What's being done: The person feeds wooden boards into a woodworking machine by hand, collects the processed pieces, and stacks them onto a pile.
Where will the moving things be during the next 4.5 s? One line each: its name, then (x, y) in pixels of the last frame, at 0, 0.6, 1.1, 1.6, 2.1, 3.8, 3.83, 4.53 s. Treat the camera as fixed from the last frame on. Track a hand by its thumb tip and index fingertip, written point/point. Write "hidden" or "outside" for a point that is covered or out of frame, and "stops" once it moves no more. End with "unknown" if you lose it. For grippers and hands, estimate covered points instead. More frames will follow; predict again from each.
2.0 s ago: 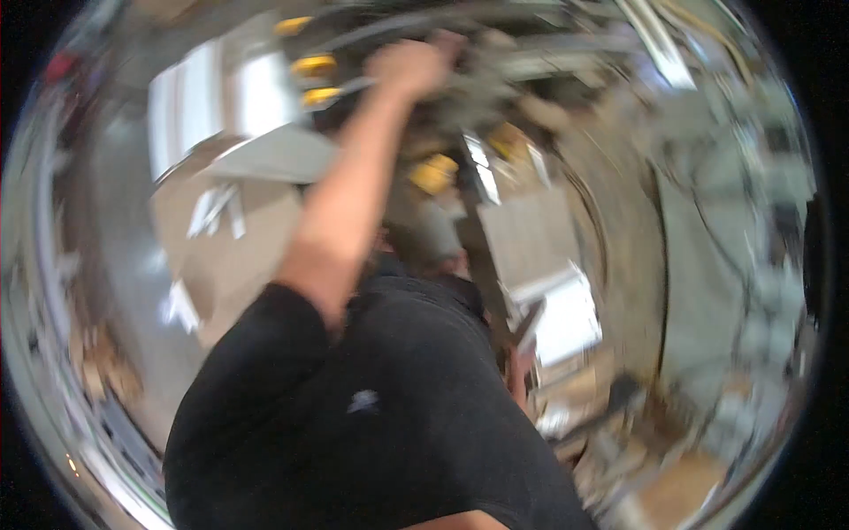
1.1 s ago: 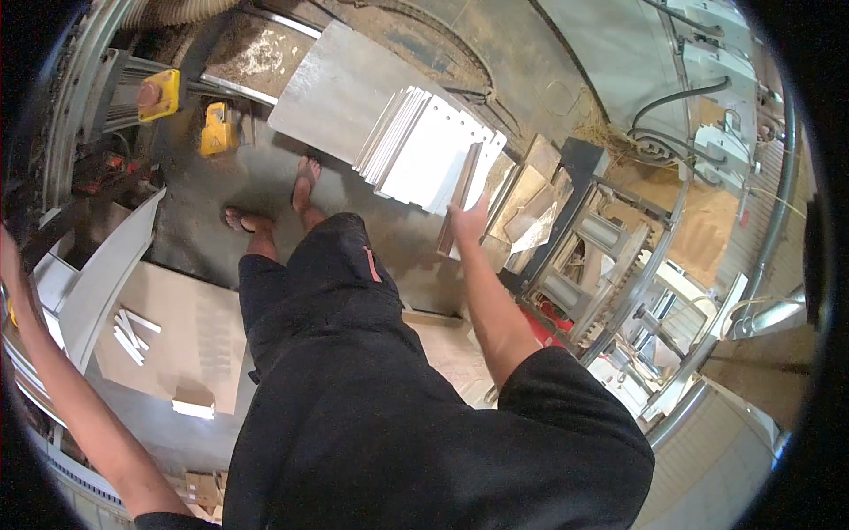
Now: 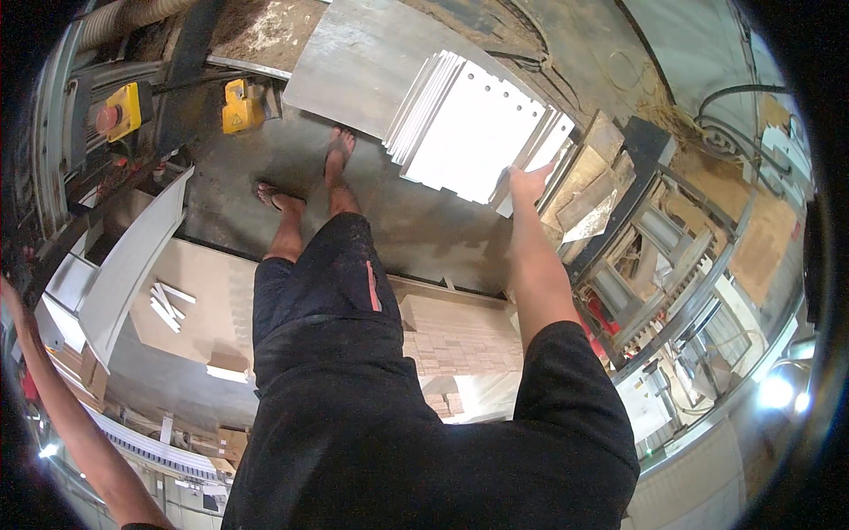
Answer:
narrow white laminated board: hidden hidden hidden (60, 333) (60, 333) (71, 352) (70, 350) (49, 321)
narrow white laminated board: hidden hidden hidden (57, 316) (57, 316) (58, 328) (57, 334) (44, 389)
right hand: (509, 168)/(556, 164) (517, 179)/(555, 190) (407, 193)/(424, 164) (251, 218)/(248, 188) (118, 316)/(106, 299) (70, 310)/(70, 295) (69, 316)/(71, 303) (84, 383)/(67, 358)

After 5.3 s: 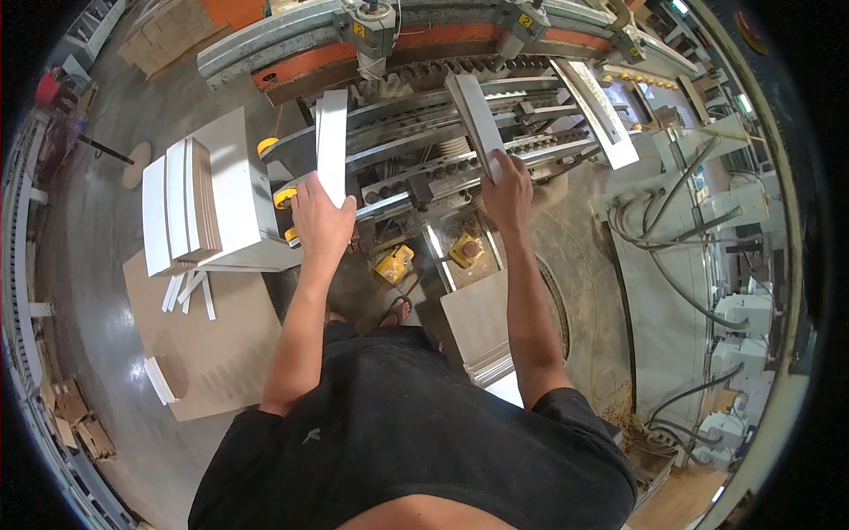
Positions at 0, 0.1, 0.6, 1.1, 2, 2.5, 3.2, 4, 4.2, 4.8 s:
narrow white laminated board: (333, 166) (335, 166) (366, 157) (372, 160) (374, 150) (371, 149) (377, 149) (371, 154) (369, 155) (363, 157)
narrow white laminated board: (482, 143) (482, 141) (491, 127) (507, 113) (507, 108) (506, 109) (511, 109) (506, 106) (505, 108) (506, 117)
left hand: (347, 200)/(316, 176) (353, 192)/(319, 173) (376, 147)/(352, 141) (380, 146)/(354, 142) (383, 138)/(361, 139) (379, 126)/(345, 120) (385, 132)/(364, 138) (378, 133)/(359, 136) (377, 133)/(353, 132) (375, 127)/(350, 132)
right hand: (486, 175)/(496, 152) (483, 171)/(498, 149) (478, 122)/(487, 103) (494, 104)/(500, 89) (490, 96)/(496, 76) (488, 99)/(494, 78) (490, 95)/(497, 80) (487, 93)/(493, 76) stops

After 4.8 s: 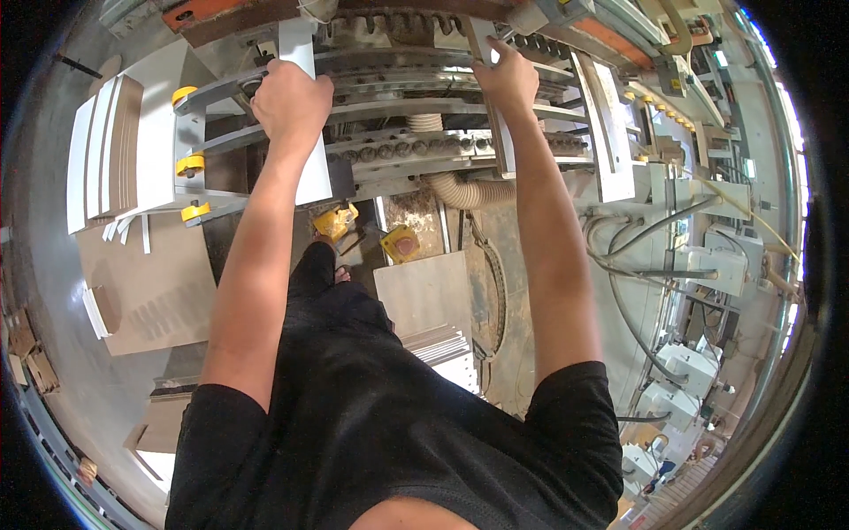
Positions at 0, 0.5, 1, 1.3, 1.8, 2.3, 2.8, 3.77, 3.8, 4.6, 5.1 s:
narrow white laminated board: (304, 110) (304, 109) (306, 111) (312, 110) (316, 109) (333, 107) stops
narrow white laminated board: (495, 98) (495, 95) (496, 93) (500, 96) (502, 90) (517, 100) (515, 104) (507, 100) stops
left hand: (318, 78)/(287, 81) (318, 78)/(287, 80) (319, 75)/(290, 82) (322, 74)/(295, 80) (325, 68)/(293, 79) (330, 80)/(307, 72) (334, 88)/(312, 78) (327, 82)/(309, 77) stops
right hand: (476, 66)/(490, 42) (477, 62)/(488, 39) (476, 67)/(490, 44) (480, 66)/(493, 43) (476, 54)/(501, 48) (489, 65)/(512, 56) (494, 72)/(514, 65) (486, 65)/(506, 58) stops

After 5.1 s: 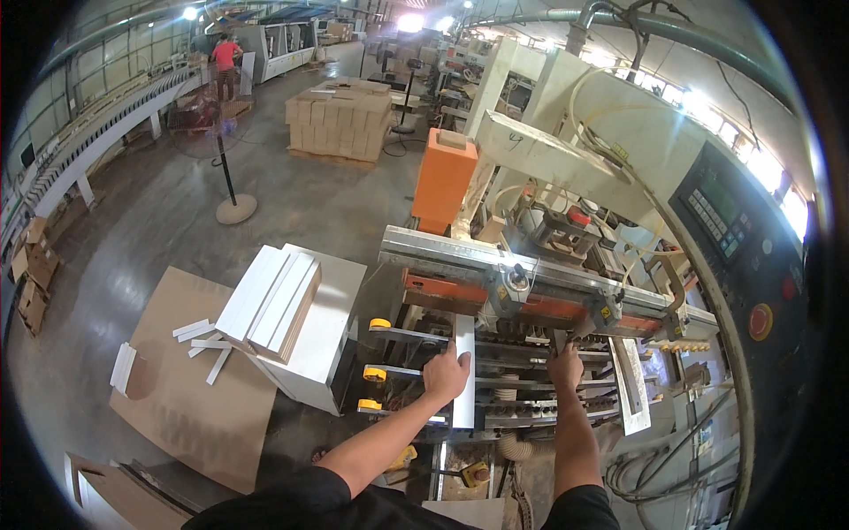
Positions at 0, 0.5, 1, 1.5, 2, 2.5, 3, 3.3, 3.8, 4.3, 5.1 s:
narrow white laminated board: (464, 372) (465, 370) (465, 370) (466, 374) (465, 370) (467, 369) (462, 368) (462, 370) (458, 370) (455, 373) (445, 375)

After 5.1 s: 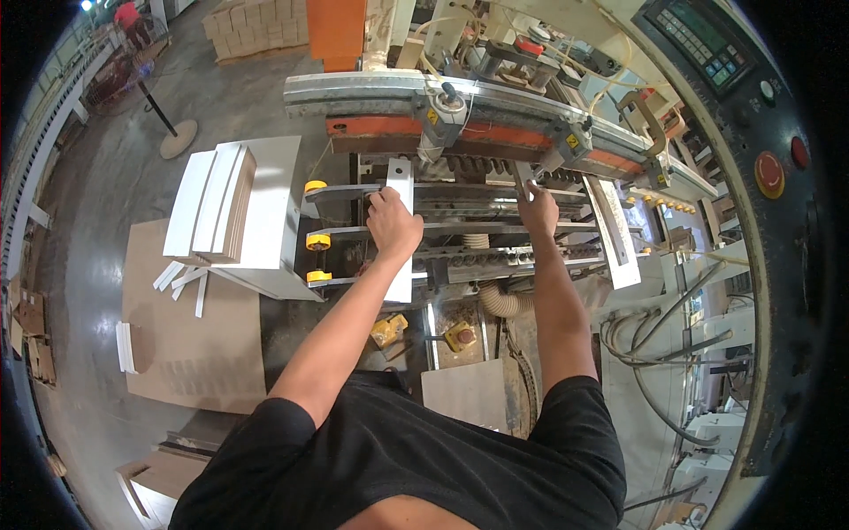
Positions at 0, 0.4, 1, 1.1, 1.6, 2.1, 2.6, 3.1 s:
narrow white laminated board: (399, 231) (415, 225) (410, 218) (414, 220) (410, 221) stops
left hand: (410, 217)/(390, 198) (426, 219)/(406, 214) (418, 204)/(402, 201) (421, 205)/(405, 202) (419, 208)/(401, 207) (417, 205)/(401, 203) stops

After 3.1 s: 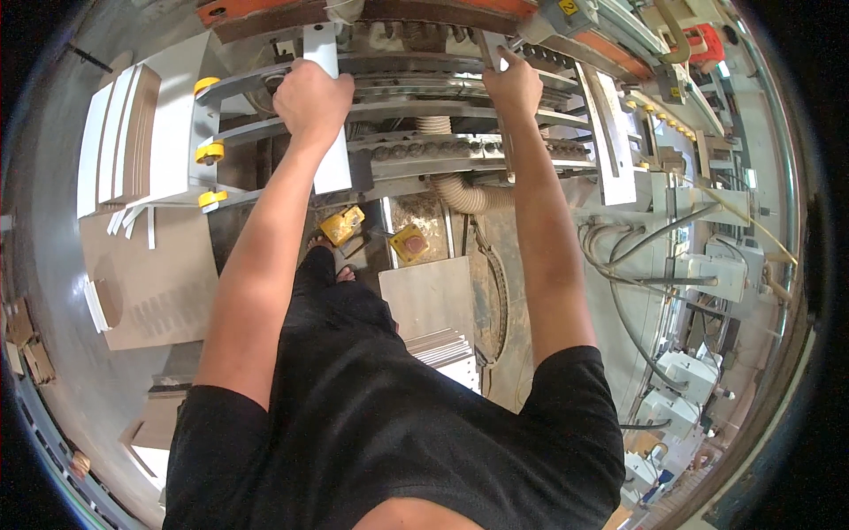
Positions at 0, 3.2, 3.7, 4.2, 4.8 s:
narrow white laminated board: (326, 107) hidden hidden (345, 131) (337, 103)
narrow white laminated board: (507, 105) hidden hidden (516, 89) (515, 99)

